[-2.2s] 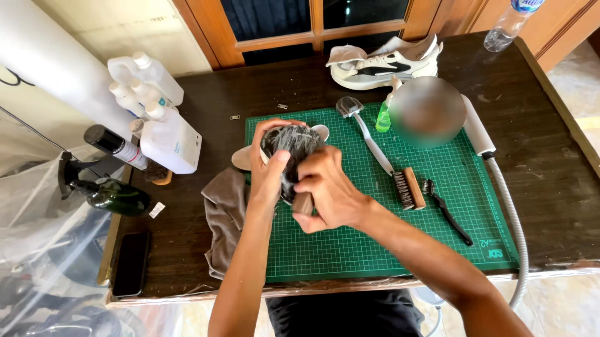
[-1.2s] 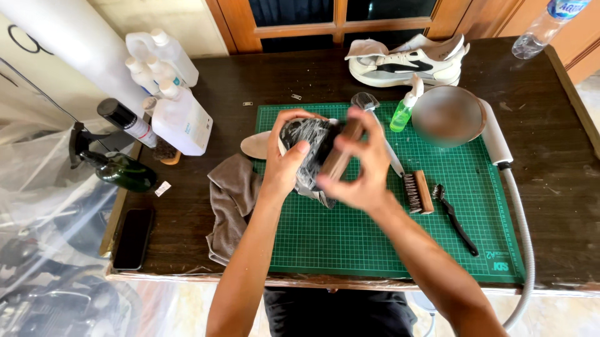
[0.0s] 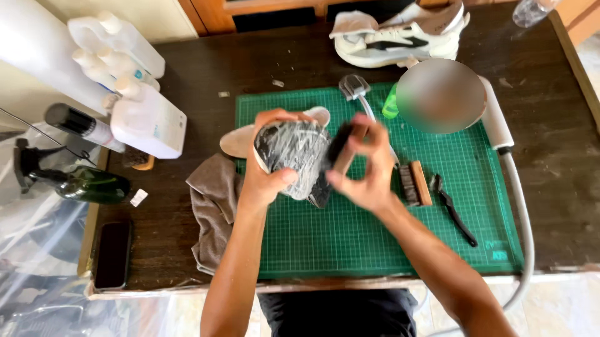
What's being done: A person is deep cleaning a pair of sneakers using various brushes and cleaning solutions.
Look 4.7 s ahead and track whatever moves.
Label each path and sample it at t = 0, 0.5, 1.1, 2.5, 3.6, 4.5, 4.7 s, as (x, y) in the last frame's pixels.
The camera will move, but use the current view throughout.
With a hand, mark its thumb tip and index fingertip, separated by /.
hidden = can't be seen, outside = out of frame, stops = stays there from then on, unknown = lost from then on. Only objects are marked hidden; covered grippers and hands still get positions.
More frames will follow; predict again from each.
sneaker with soapy dark sole: (294, 157) (293, 156) (294, 156) (273, 160) (280, 165) (283, 171) (295, 175)
dark wooden scrub brush: (341, 150) (341, 162) (328, 201) (330, 205) (317, 192) (324, 156) (331, 140)
left hand: (302, 177)/(293, 115) (288, 167)/(284, 115) (283, 163)/(281, 114) (232, 160)/(240, 122) (266, 175)/(269, 125) (256, 191)/(282, 126) (252, 177)/(293, 128)
right hand: (320, 182)/(342, 151) (323, 187)/(341, 161) (322, 216)/(333, 188) (322, 221)/(333, 198) (305, 218)/(322, 187) (303, 204)/(317, 166) (315, 164)/(331, 130)

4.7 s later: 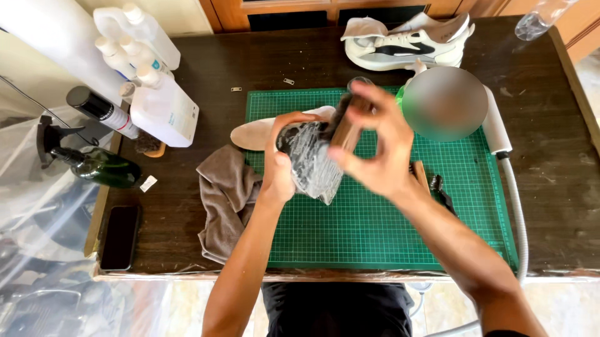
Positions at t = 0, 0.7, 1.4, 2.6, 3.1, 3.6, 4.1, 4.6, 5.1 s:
sneaker with soapy dark sole: (309, 157) (343, 163) (342, 170) (310, 149) (307, 149) (308, 147) (305, 147) (314, 153) (306, 152)
dark wooden scrub brush: (346, 124) (336, 142) (329, 171) (339, 125) (341, 157) (340, 158) (339, 161) (349, 122) (349, 149)
left hand: (271, 155)/(308, 114) (360, 169)/(342, 134) (348, 163)/(346, 130) (296, 136)/(308, 105) (306, 148)/(302, 108) (309, 155)/(310, 110) (297, 153)/(302, 113) (312, 157)/(313, 115) (293, 158)/(297, 115)
right hand: (329, 146)/(347, 116) (311, 163)/(317, 122) (309, 170)/(316, 151) (310, 171)/(329, 147) (316, 191)/(332, 170) (318, 191)/(332, 168) (319, 190)/(334, 171) (324, 165)/(338, 139) (321, 192)/(334, 170)

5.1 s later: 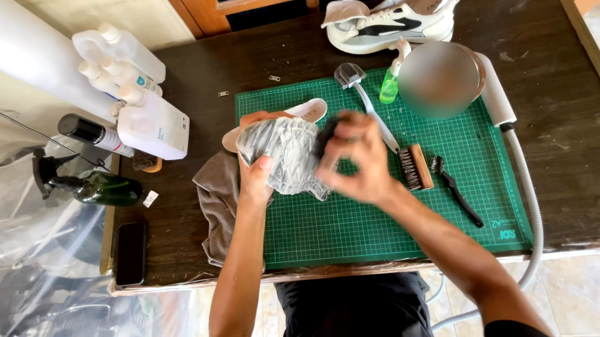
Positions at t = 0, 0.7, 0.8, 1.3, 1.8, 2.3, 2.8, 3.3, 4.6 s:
sneaker with soapy dark sole: (283, 154) (287, 152) (288, 150) (286, 151) (287, 152) (276, 155) (310, 196) (309, 190) (299, 166)
dark wooden scrub brush: (330, 145) (333, 165) (336, 159) (333, 167) (335, 176) (349, 163) (346, 177) (352, 170) (315, 143)
left hand: (267, 164)/(272, 117) (265, 154)/(272, 113) (267, 152)/(272, 113) (266, 151)/(270, 111) (266, 150)/(271, 111) (251, 168)/(234, 134) (308, 190)/(303, 172) (351, 148)/(334, 130) (314, 198)/(298, 139)
right hand: (307, 192)/(317, 168) (316, 193)/(326, 174) (323, 181)/(335, 163) (322, 187)/(333, 169) (326, 194)/(335, 180) (339, 173)/(354, 157) (332, 193)/(353, 160) (338, 191)/(361, 159) (298, 193)/(304, 152)

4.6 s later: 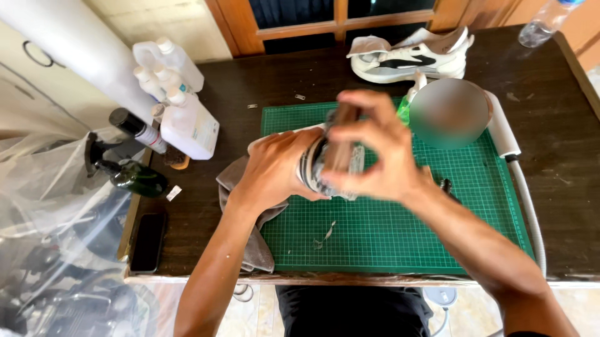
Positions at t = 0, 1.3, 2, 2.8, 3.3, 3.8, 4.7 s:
sneaker with soapy dark sole: (321, 164) (307, 162) (325, 184) (313, 168) (301, 167) (297, 158) (307, 161)
dark wooden scrub brush: (339, 140) (321, 195) (345, 157) (329, 148) (309, 170) (310, 151) (322, 146)
left hand: (331, 194)/(322, 140) (315, 200)/(309, 136) (325, 208)/(311, 155) (328, 194)/(309, 144) (313, 177)/(305, 139) (309, 182)/(302, 134) (319, 192)/(301, 135)
right hand: (320, 183)/(329, 147) (315, 221)/(325, 186) (337, 159)/(349, 140) (312, 170)/(327, 137) (300, 193)/(308, 156) (299, 187)/(307, 151) (314, 183)/(324, 120)

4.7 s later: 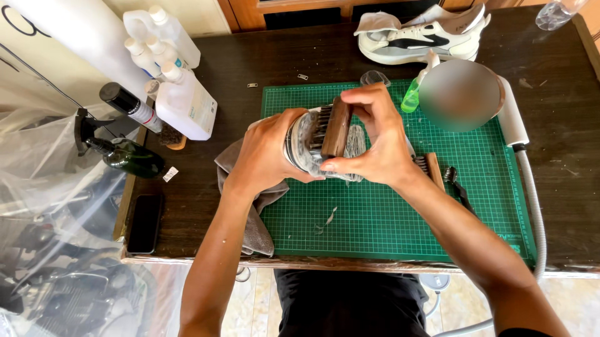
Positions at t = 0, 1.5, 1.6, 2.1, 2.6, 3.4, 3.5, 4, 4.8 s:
sneaker with soapy dark sole: (314, 145) (315, 145) (328, 149) (314, 150) (323, 180) (311, 180) (315, 181) (321, 182) (333, 172)
dark wooden scrub brush: (333, 129) (337, 163) (356, 126) (342, 152) (351, 159) (344, 159) (351, 156) (358, 175) (360, 174)
left hand: (325, 178)/(309, 117) (318, 180)/(316, 115) (323, 179)/(317, 116) (317, 186)/(308, 116) (317, 191)/(307, 162) (317, 214)/(290, 162) (317, 218)/(293, 162) (326, 220)/(297, 165) (342, 203)/(321, 162)
right hand: (322, 168)/(336, 102) (326, 188)/(337, 148) (338, 161)/(351, 124) (329, 173)/(342, 138) (336, 160)/(351, 144) (332, 159)/(343, 143) (334, 168)/(347, 151) (343, 180)/(358, 162) (345, 188)/(361, 166)

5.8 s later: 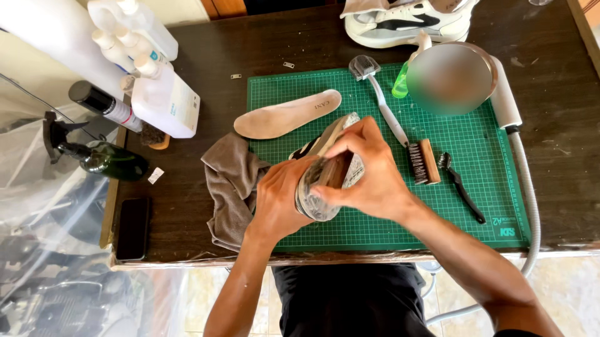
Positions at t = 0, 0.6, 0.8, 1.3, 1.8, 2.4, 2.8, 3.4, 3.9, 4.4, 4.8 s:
sneaker with soapy dark sole: (322, 171) (326, 168) (325, 165) (319, 169) (321, 177) (311, 176) (316, 172) (313, 173) (314, 180) (333, 130) (320, 143)
dark wooden scrub brush: (333, 172) (359, 162) (327, 191) (328, 175) (346, 132) (336, 159) (347, 169) (356, 128) (362, 136) (340, 151) (360, 109)
left hand: (332, 192)/(313, 161) (329, 198)/(306, 158) (328, 202)/(305, 162) (323, 203)/(302, 165) (320, 212)/(296, 168) (315, 206)/(291, 163) (315, 204)/(291, 167) (304, 232)/(290, 172) (357, 121)/(359, 125) (299, 102)/(338, 92) (281, 133)/(313, 113)
right hand: (311, 204)/(326, 169) (339, 179)/(357, 160) (319, 202)/(337, 171) (314, 173)/(336, 149) (333, 138)/(345, 124) (324, 171)/(337, 144) (334, 173)/(350, 155) (341, 137)/(361, 119) (348, 150)/(369, 121) (324, 170)/(352, 132) (330, 155)/(356, 107)

